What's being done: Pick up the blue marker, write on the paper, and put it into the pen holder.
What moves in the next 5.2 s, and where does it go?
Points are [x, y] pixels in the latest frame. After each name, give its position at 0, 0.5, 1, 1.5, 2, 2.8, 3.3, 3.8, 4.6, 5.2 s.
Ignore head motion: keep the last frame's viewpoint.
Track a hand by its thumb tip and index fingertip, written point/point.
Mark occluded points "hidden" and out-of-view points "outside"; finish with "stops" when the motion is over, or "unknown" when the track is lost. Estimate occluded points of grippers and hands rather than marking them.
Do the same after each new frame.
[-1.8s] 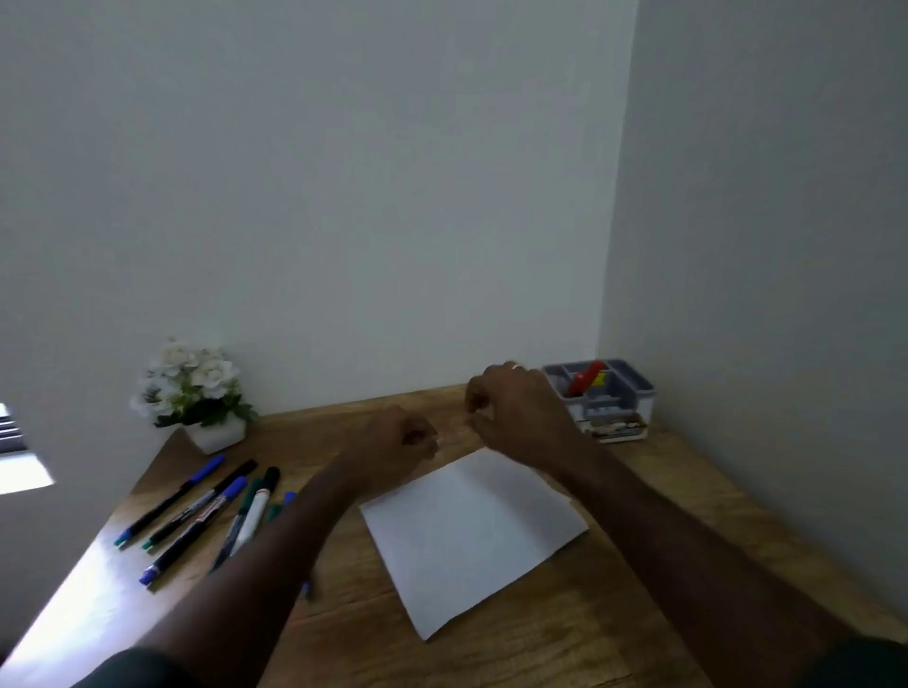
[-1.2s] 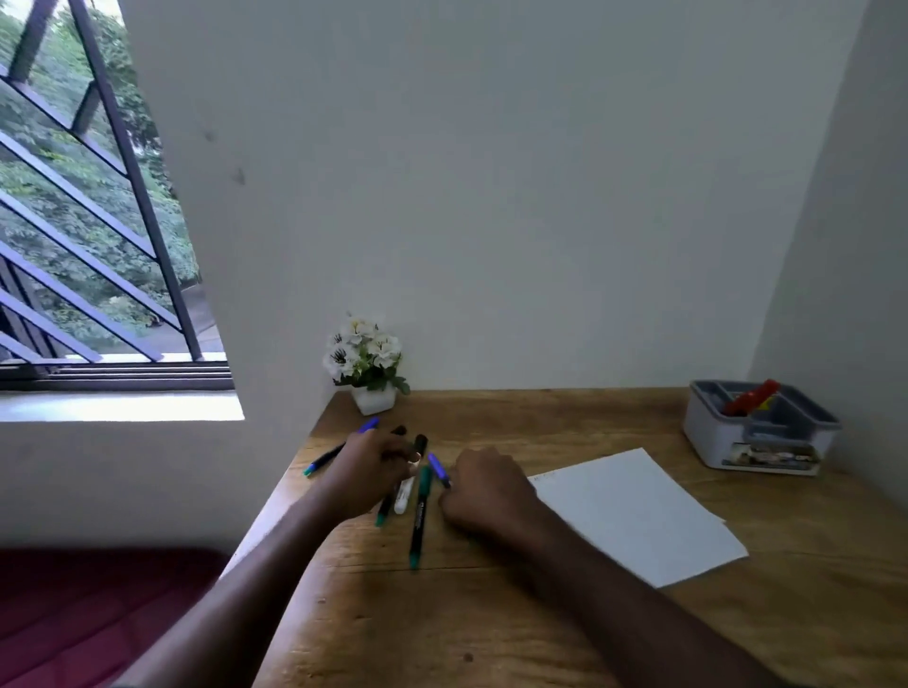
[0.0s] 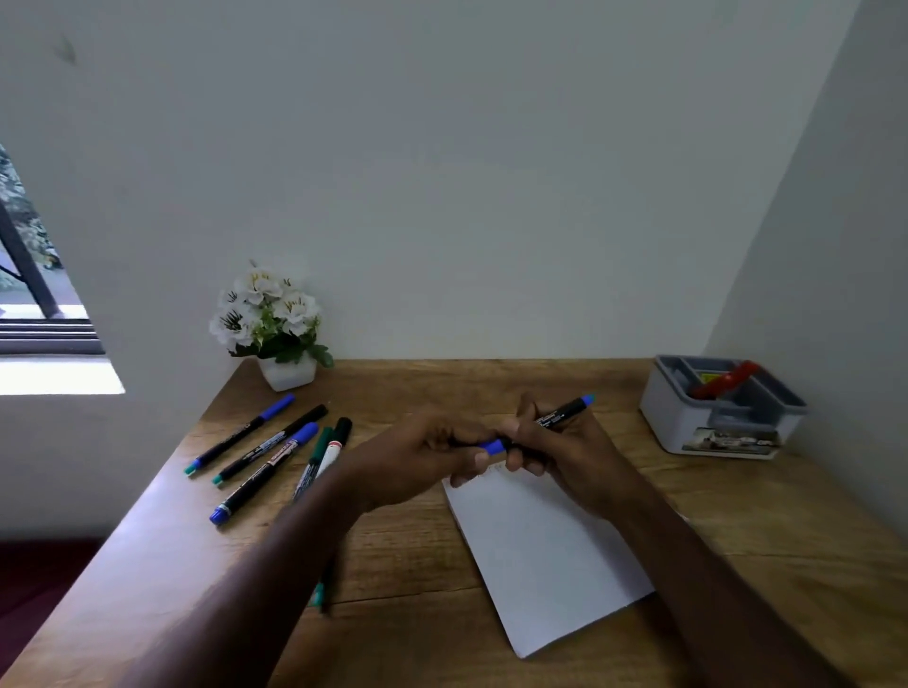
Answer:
black marker with blue ends: [545, 421] [592, 419] [561, 445] [562, 442] [556, 444] [560, 443] [559, 442] [562, 440] [566, 438] [574, 434]
blue marker cap: [487, 448] [452, 451] [459, 475] stops
left hand: [489, 452]/[500, 472] [460, 455]/[470, 443] [476, 482]/[470, 453] stops
right hand: [505, 421]/[519, 446] [550, 414]/[555, 424] [522, 460]/[528, 468] [520, 452]/[534, 467] [516, 452]/[529, 465] [520, 451]/[536, 463] [518, 450]/[534, 461] [524, 450]/[539, 461] [524, 449]/[543, 458] [531, 443]/[548, 454]

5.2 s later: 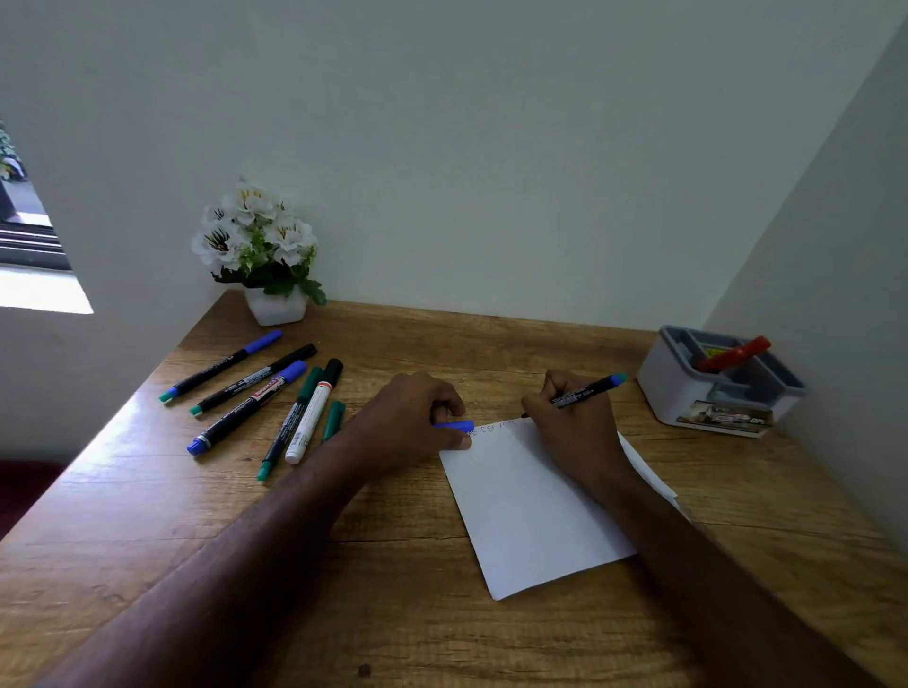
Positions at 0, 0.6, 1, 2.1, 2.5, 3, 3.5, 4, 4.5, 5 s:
black marker with blue ends: [576, 396] [572, 397] [570, 395] [578, 397] [579, 395] [576, 397] [579, 396] [581, 401] [565, 403] [548, 399]
blue marker cap: [455, 426] [455, 427] [455, 426] [455, 427] [455, 426] [456, 426] [455, 426] [468, 391] [471, 402] [468, 401]
left hand: [471, 437]/[466, 411] [471, 437]/[467, 409] [471, 437]/[468, 407] [471, 439]/[467, 409] [471, 437]/[467, 407] [471, 438]/[467, 408] [471, 438]/[467, 407] [477, 401]/[485, 382] [485, 411]/[491, 396] [497, 404]/[506, 418]
right hand: [529, 402]/[547, 414] [526, 404]/[547, 418] [528, 400]/[547, 412] [534, 403]/[552, 416] [533, 403]/[554, 414] [532, 403]/[553, 414] [538, 401]/[558, 413] [538, 394]/[532, 402] [521, 397]/[517, 403] [502, 394]/[509, 405]

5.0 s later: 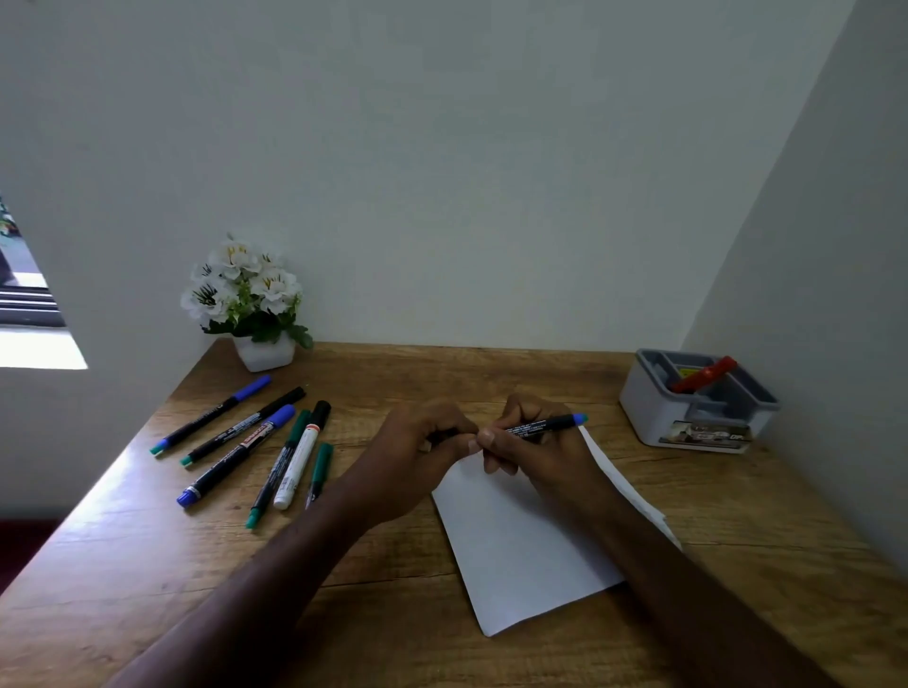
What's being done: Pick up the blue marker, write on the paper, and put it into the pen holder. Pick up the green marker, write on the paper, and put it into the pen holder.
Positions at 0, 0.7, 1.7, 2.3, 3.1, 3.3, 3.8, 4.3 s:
black marker with blue ends: [525, 430] [683, 343] [685, 371] stops
black marker with green ends: [318, 479] [318, 479] hidden [313, 523] [488, 416] [475, 416] [576, 382] [576, 423]
blue marker cap: [448, 437] [646, 331] hidden hidden hidden hidden hidden hidden
green marker cap: [322, 461] [322, 461] hidden [328, 462] [471, 412] [452, 413] [444, 415] [448, 437]
left hand: [477, 438]/[485, 452] [576, 384]/[563, 405] [483, 391]/[469, 413] [258, 435]/[242, 461] [464, 410]/[466, 403] [468, 416]/[482, 406] [452, 416]/[456, 421] [458, 438]/[460, 431]
right hand: [480, 428]/[488, 438] [674, 341]/[667, 332] [537, 385]/[537, 366] [309, 493]/[332, 487] [486, 416]/[492, 422] [473, 417]/[476, 418] [572, 392]/[548, 370] [559, 388]/[527, 412]

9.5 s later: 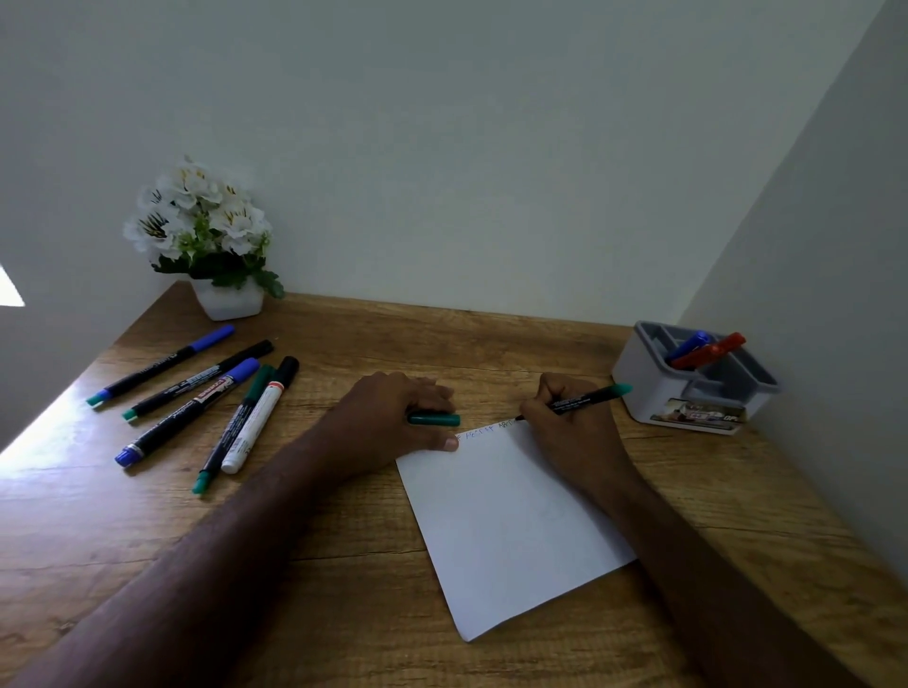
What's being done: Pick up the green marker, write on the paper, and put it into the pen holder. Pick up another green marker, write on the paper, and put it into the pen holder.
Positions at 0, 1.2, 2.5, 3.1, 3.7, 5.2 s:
black marker with green ends: [575, 403] [583, 400] [558, 406] [555, 398] [767, 278] hidden
green marker cap: [436, 418] [436, 419] [480, 411] [492, 403] [722, 286] hidden
left hand: [459, 439]/[460, 396] [459, 440]/[461, 394] [481, 406]/[489, 419] [489, 397]/[498, 419] [607, 364]/[593, 372] [169, 389]/[132, 413]
right hand: [526, 406]/[546, 421] [535, 401]/[556, 418] [505, 403]/[514, 415] [499, 411]/[513, 404] [756, 271]/[760, 270] [262, 396]/[250, 396]

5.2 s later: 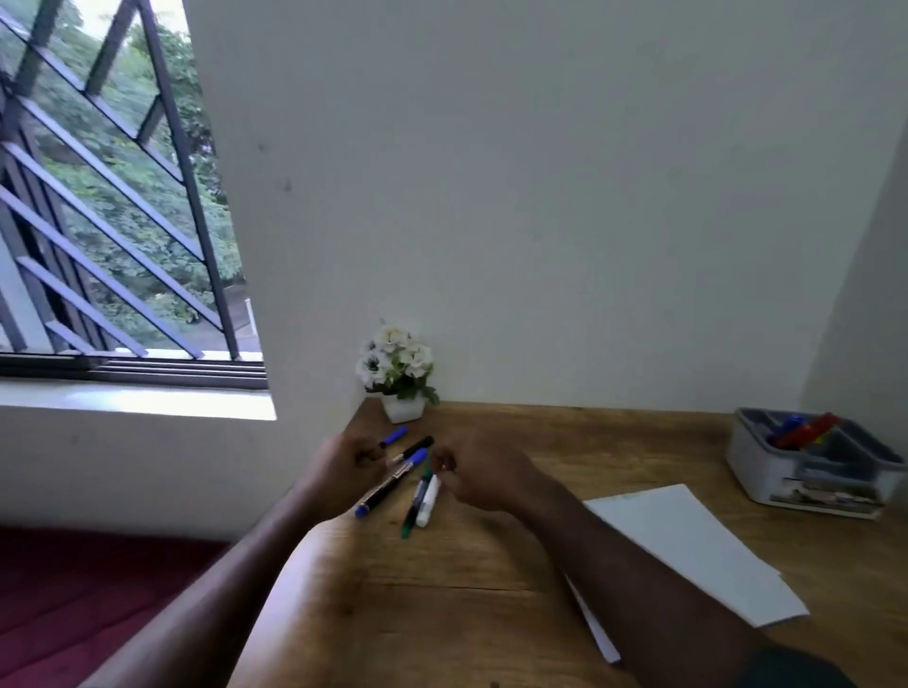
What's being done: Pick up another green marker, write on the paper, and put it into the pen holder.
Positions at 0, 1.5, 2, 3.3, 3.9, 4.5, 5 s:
black marker with green ends: [417, 501] [624, 463] [693, 451] [698, 486] stops
green marker cap: [427, 472] [576, 484] [556, 455] [567, 506] stops
left hand: [384, 467]/[370, 480] [593, 481]/[617, 502] [574, 454]/[587, 462] [587, 512]/[577, 487] stops
right hand: [442, 470]/[434, 471] [611, 439]/[612, 473] [665, 440]/[700, 459] [660, 488]/[674, 500] stops

